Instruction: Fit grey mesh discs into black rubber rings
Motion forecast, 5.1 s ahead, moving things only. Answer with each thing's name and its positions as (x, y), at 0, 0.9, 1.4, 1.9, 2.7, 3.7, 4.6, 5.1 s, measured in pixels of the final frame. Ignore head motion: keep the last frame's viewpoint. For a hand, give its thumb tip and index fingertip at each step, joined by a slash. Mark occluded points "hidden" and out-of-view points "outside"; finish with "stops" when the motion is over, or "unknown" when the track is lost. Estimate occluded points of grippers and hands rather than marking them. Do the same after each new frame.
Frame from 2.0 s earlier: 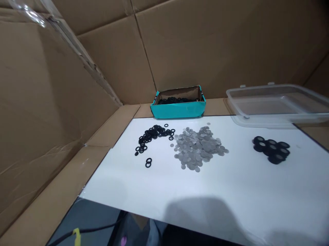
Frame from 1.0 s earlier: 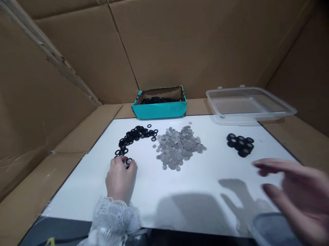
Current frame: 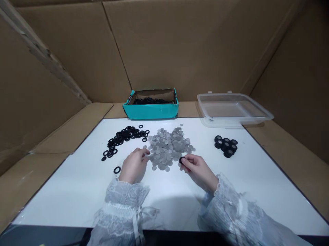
black rubber ring: (182, 161) (173, 156) (174, 155) (176, 154) (177, 157) (176, 154) stops
grey mesh disc: (149, 154) (169, 146) (175, 153) (177, 155) hidden (178, 155) stops
left hand: (145, 158)/(149, 156) (170, 148)/(170, 148) (175, 154)/(173, 157) (179, 156)/(177, 155) (179, 157)/(177, 157) (179, 155)/(176, 156) (180, 155)/(178, 154) (179, 155)/(177, 153)
right hand: (180, 158)/(181, 166) (171, 156)/(176, 160) (176, 156)/(177, 159) (175, 156)/(179, 157) (174, 160)/(179, 161) (176, 157)/(180, 158) stops

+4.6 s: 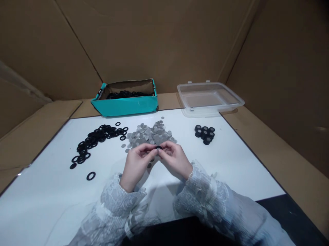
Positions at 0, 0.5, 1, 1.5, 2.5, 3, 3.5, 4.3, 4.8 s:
black rubber ring: (158, 148) (158, 148) (159, 149) (157, 148) (153, 151) (157, 153) (156, 152) (158, 154) (156, 155)
grey mesh disc: (158, 150) (158, 149) (159, 149) (157, 148) (153, 151) (157, 153) (156, 153) (158, 154) (156, 156)
left hand: (159, 150)/(158, 149) (158, 150)/(157, 148) (157, 150)/(156, 150) (156, 149)/(155, 148) (158, 150)/(156, 155) (160, 153)/(162, 153) (161, 154)/(159, 157) (161, 157)/(160, 159) (162, 157)/(159, 161)
right hand: (156, 151)/(158, 152) (156, 150)/(159, 151) (157, 152)/(159, 154) (156, 151)/(157, 151) (154, 156)/(154, 148) (154, 160)/(155, 150) (153, 159)/(153, 152) (153, 162)/(151, 155) (153, 163)/(153, 153)

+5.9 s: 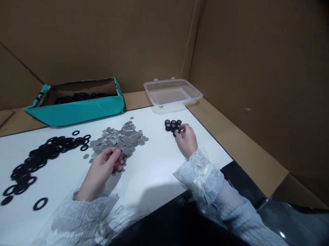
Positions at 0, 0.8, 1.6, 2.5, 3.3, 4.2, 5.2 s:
black rubber ring: hidden hidden (28, 166) (124, 157) (121, 161) (123, 159) (121, 162)
grey mesh disc: hidden hidden (124, 151) (124, 159) hidden hidden (122, 164)
left hand: (125, 149)/(121, 155) (36, 179)/(37, 174) (43, 160)/(36, 155) (123, 161)/(124, 155) (121, 161)/(122, 166) (123, 160)/(120, 167) (123, 162)/(120, 169)
right hand: (177, 133)/(178, 129) (130, 159)/(125, 157) (126, 151)/(123, 154) (120, 161)/(126, 159) (124, 161)/(128, 166) (124, 158)/(127, 162) (123, 163)/(126, 166)

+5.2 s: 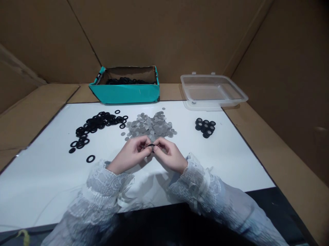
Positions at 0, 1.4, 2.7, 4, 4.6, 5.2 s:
black rubber ring: (151, 146) (153, 146) (155, 147) (159, 146) stops
grey mesh disc: (152, 148) (154, 147) (155, 145) (159, 147) stops
left hand: (153, 147)/(149, 152) (155, 147)/(151, 153) (158, 149)/(149, 152) (161, 144)/(157, 149) stops
right hand: (153, 148)/(154, 151) (157, 146)/(159, 150) (155, 144)/(158, 151) (161, 143)/(163, 149) stops

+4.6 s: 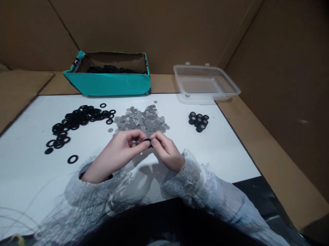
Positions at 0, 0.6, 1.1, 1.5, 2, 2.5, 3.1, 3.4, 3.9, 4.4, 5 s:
black rubber ring: (148, 142) (149, 144) (151, 145) (151, 144) (147, 139) (150, 135) (152, 137) (151, 137) (152, 139) (154, 140) (155, 139)
grey mesh disc: (150, 144) (150, 144) (151, 144) (151, 144) (151, 140) (151, 136) (153, 138) (151, 138) (152, 139) (154, 139) (155, 140)
left hand: (152, 142)/(148, 147) (153, 142)/(148, 149) (154, 144)/(148, 151) (153, 142)/(148, 149) (153, 141)/(149, 143) (155, 136)/(149, 139) (156, 137)/(151, 140) (155, 136)/(151, 139) (158, 139)/(155, 144) (159, 141)/(155, 145) (157, 139)/(154, 143)
right hand: (151, 141)/(151, 146) (152, 141)/(153, 147) (152, 140)/(154, 148) (153, 139)/(156, 148) (149, 138)/(153, 145) (153, 136)/(155, 140) (157, 138)/(156, 141) (155, 140)/(156, 135) (152, 143)/(151, 138) (154, 142)/(155, 139) (160, 136)/(162, 141)

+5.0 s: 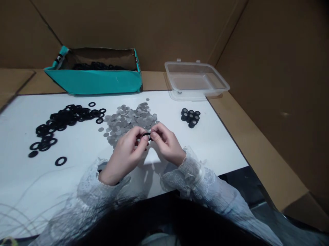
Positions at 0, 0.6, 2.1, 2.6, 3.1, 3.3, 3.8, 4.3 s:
black rubber ring: (147, 137) (145, 135) (148, 139) (151, 141) (153, 140) (152, 140) (151, 136) (149, 141)
right hand: (151, 134)/(154, 138) (148, 138)/(150, 136) (146, 146)/(148, 138) (152, 144)/(153, 144) (153, 142)/(155, 144) (153, 143)/(154, 144) (151, 142)/(153, 136) (151, 142)/(146, 137)

